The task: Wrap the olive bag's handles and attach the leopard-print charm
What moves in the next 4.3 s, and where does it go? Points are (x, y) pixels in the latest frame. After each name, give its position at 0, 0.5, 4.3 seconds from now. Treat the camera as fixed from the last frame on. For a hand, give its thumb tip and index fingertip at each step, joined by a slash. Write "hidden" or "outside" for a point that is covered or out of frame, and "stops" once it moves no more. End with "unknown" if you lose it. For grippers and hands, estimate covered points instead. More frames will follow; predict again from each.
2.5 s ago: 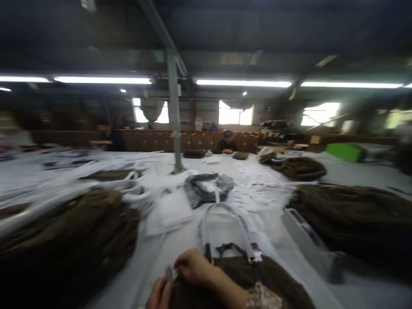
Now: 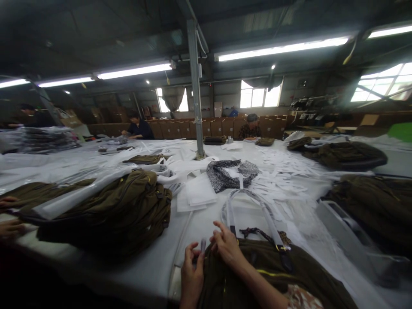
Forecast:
olive bag with white-wrapped handles: (261, 279) (261, 291) hidden
right hand: (217, 228)/(214, 221) (255, 255)/(254, 257) (313, 219)/(309, 215)

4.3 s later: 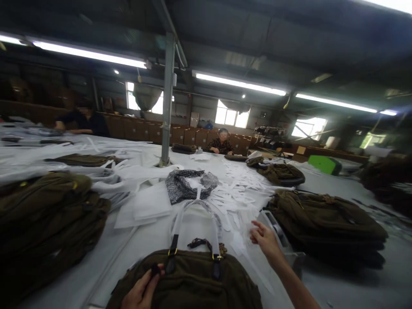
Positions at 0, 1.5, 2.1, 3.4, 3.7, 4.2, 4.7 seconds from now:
zipper pull with white wrapping: hidden (158, 262) (156, 267) (148, 270) (152, 268) stops
right hand: (251, 229)/(249, 226) (159, 262)/(158, 256) (162, 262)/(159, 254) (149, 274)/(146, 277) (155, 268)/(154, 274) (151, 274)/(149, 269) (156, 268)/(153, 271)

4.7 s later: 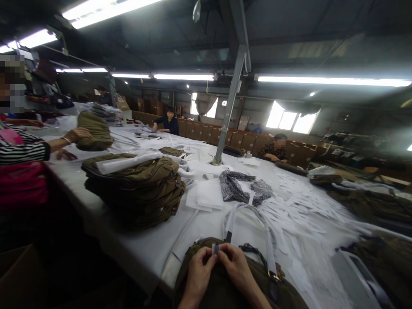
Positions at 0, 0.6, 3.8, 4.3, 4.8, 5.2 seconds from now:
olive bag with white-wrapped handles: (232, 282) (232, 284) hidden hidden (251, 308) (246, 303)
zipper pull with white wrapping: (216, 249) (217, 250) hidden hidden (224, 258) (224, 257)
right hand: (220, 251)/(216, 252) (220, 252)/(217, 255) outside outside (247, 277)/(243, 278) (224, 265)/(221, 272)

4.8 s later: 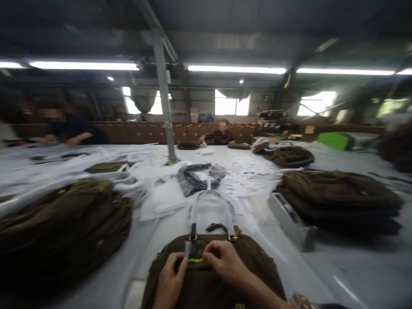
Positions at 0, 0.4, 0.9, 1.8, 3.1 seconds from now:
olive bag with white-wrapped handles: (214, 276) (209, 275) (210, 272) (209, 269) (208, 268)
right hand: (206, 254)/(203, 258) (185, 258)/(185, 265) (188, 255)/(190, 258) (188, 258)/(189, 265) (187, 258)/(184, 261)

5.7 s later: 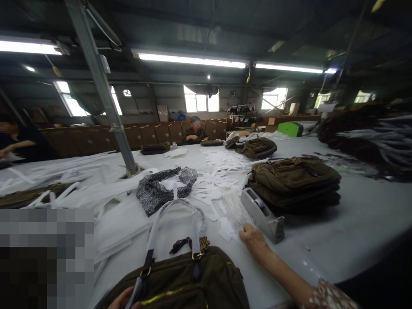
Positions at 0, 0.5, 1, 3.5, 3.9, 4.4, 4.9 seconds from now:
olive bag with white-wrapped handles: hidden (185, 271) (185, 271) hidden (183, 287) (192, 284) (176, 297)
leopard-print charm: (204, 245) (204, 245) (204, 245) (204, 245) (208, 240) (215, 250) (207, 270)

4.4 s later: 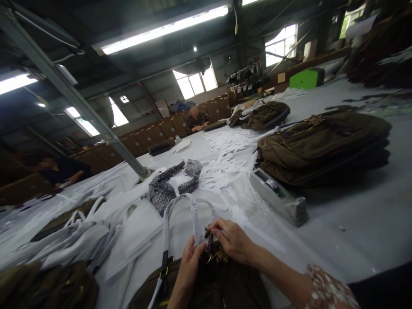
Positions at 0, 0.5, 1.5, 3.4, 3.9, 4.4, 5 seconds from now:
olive bag with white-wrapped handles: (203, 285) (190, 297) outside (186, 283) stops
leopard-print charm: (220, 252) (219, 269) (218, 268) (200, 293) (197, 291) (196, 289) (197, 281)
left hand: (206, 241)/(207, 234) (200, 241)/(202, 235) (185, 254)/(192, 256) (203, 281)/(209, 280) (202, 280)/(204, 281) (202, 271)/(206, 278) (205, 275)/(205, 277)
right hand: (217, 230)/(213, 233) (209, 246)/(212, 247) (204, 257)/(211, 263) unknown

